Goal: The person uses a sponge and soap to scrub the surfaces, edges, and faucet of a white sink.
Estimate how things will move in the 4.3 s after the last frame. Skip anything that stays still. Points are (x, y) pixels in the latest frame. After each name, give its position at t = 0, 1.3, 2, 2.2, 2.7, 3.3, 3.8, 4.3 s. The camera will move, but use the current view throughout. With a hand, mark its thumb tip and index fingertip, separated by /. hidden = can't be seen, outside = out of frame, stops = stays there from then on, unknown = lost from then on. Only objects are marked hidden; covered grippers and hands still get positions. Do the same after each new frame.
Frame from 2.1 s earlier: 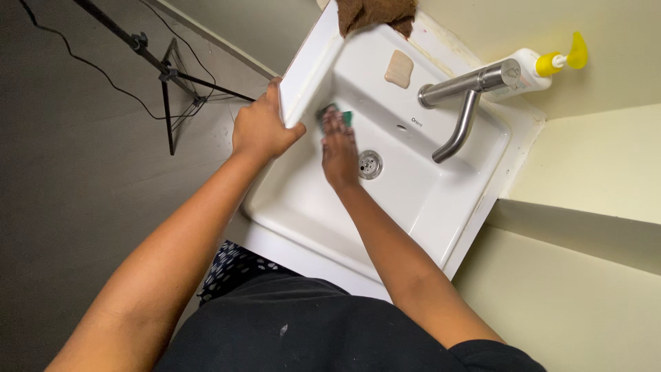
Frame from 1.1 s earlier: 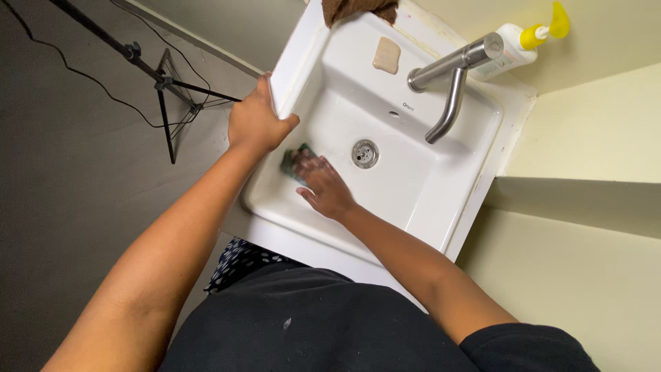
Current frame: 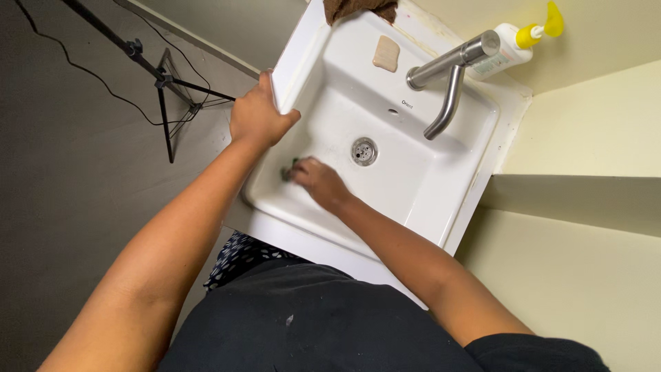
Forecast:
green scouring sponge: (292, 170) (373, 168) (380, 150) (428, 150) (396, 190) (397, 231) (356, 202) (362, 149)
left hand: (293, 117)/(268, 76) (297, 119)/(269, 71) (295, 123)/(269, 79) (297, 121)/(269, 83) (296, 124)/(269, 92) stops
right hand: (303, 171)/(298, 166) (348, 194)/(354, 164) (348, 181)/(366, 149) (401, 158)/(423, 137) (397, 200)/(396, 193) (400, 234)/(389, 230) (354, 203)/(352, 192) (353, 159)/(352, 151)

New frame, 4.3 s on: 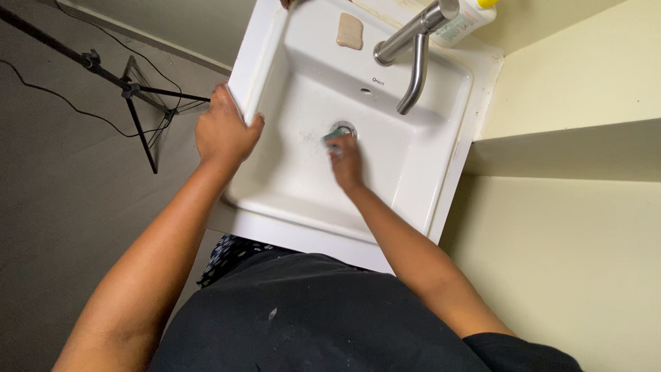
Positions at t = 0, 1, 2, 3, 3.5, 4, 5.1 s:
green scouring sponge: (338, 137) (312, 95) (332, 140) (288, 103) (360, 118) (335, 140) (315, 102)
left hand: (259, 119)/(225, 92) (259, 115)/(223, 87) (260, 116)/(225, 94) (261, 113)/(224, 81) (260, 112)/(226, 88) (263, 110)/(229, 83) (253, 154)/(216, 122)
right hand: (330, 150)/(328, 141) (312, 111)/(304, 103) (332, 150)/(341, 122) (283, 134)/(285, 100) (354, 138)/(357, 111) (341, 157)/(337, 134) (298, 136)/(297, 104)

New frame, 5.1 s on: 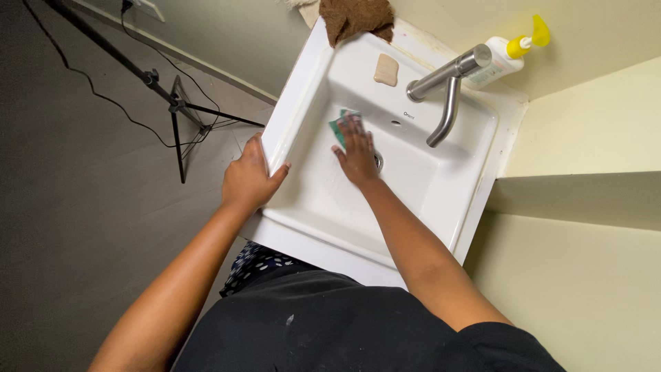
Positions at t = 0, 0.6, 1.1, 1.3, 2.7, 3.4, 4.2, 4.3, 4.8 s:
green scouring sponge: (345, 126) (422, 167) (416, 172) (414, 217) (282, 175) (331, 102) (339, 141) (339, 141) (327, 101)
left hand: (285, 169)/(256, 136) (293, 162)/(266, 130) (295, 164)/(270, 133) (297, 165)/(272, 132) (269, 147)/(266, 149) (298, 139)/(285, 118) (315, 129)/(282, 100) (313, 126)/(286, 100) (306, 123)/(280, 82)
right hand: (326, 155)/(329, 126) (397, 179)/(417, 160) (422, 179)/(413, 165) (419, 222)/(421, 224) (294, 192)/(282, 161) (336, 92)/(345, 100) (347, 147)/(373, 132) (339, 147)/(359, 119) (323, 113)/(332, 100)

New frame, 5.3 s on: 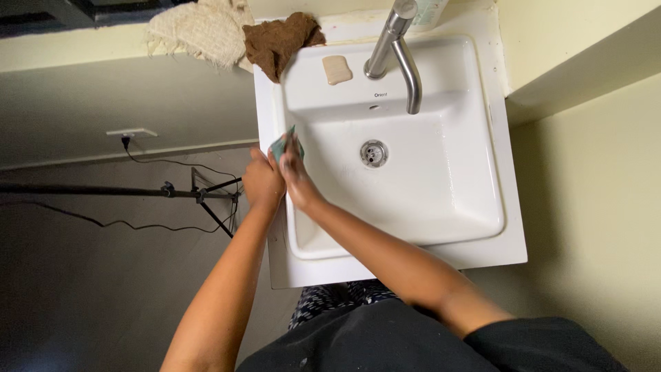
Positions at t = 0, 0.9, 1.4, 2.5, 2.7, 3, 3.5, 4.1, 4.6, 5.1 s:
green scouring sponge: (286, 146) (294, 160) (310, 176) (304, 151) (309, 136) (309, 133) (293, 127) (330, 156) (345, 177) (319, 217)
left hand: (273, 146)/(262, 156) (268, 147)/(261, 152) (269, 145)/(262, 152) (274, 136)/(267, 145) (275, 139)/(267, 146) (274, 137)/(268, 145) (273, 134)/(265, 141) (271, 134)/(264, 142) (272, 136)/(266, 145) (283, 177)/(269, 183)
right hand: (289, 143)/(298, 127) (295, 164)/(296, 148) (290, 176)/(307, 168) (304, 166)/(309, 152) (304, 144)/(308, 133) (305, 139)/(307, 129) (297, 148)/(301, 132) (341, 179)/(338, 160) (348, 194)/(346, 190) (329, 218)/(325, 209)

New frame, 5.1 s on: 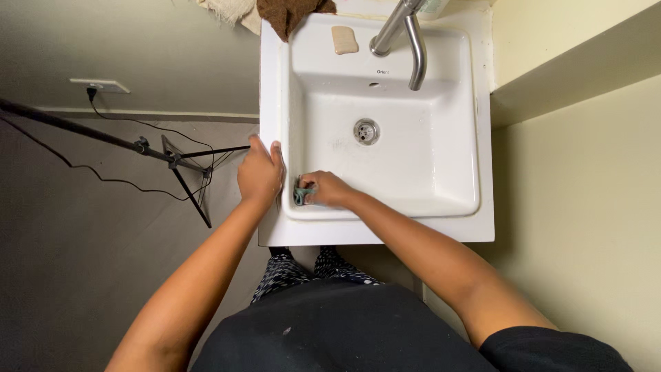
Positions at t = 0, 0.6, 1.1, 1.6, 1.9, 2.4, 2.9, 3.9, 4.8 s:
green scouring sponge: (303, 192) (306, 200) (306, 200) (306, 202) (306, 202) (312, 200) (446, 160) (414, 122) (368, 138)
left hand: (276, 144)/(260, 147) (279, 165)/(262, 167) (279, 166)/(264, 165) (277, 163)/(266, 164) (277, 166)/(265, 168) (285, 164)/(266, 154) (303, 163)/(274, 117) (292, 134)/(270, 91) (289, 125)/(268, 88)
right hand: (313, 195)/(309, 185) (303, 202)/(301, 187) (310, 207)/(307, 191) (304, 203)/(304, 189) (300, 203)/(303, 190) (314, 207)/(322, 211) (459, 176)/(447, 154) (393, 156)/(405, 119) (378, 146)/(367, 137)

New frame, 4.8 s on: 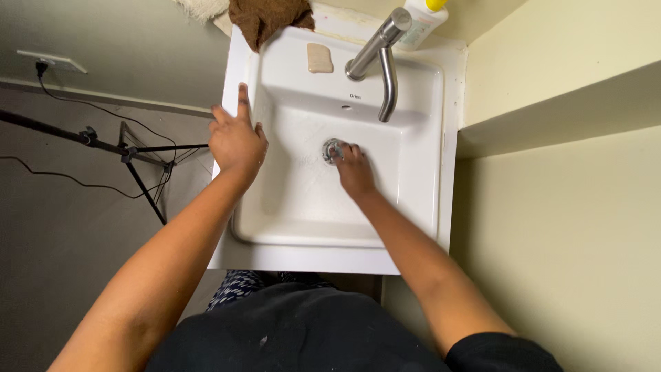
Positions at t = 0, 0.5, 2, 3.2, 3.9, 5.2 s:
green scouring sponge: (336, 151) (337, 158) (331, 126) (335, 130) (335, 127) (335, 139)
left hand: (257, 128)/(238, 87) (258, 126)/(238, 84) (253, 118)/(236, 78) (246, 118)/(230, 79) (243, 117)/(228, 78) (241, 117)/(225, 80)
right hand: (345, 160)/(335, 149) (336, 175)/(334, 164) (340, 114)/(340, 116) (337, 126)/(342, 121) (329, 132)/(338, 115) (350, 143)/(352, 130)

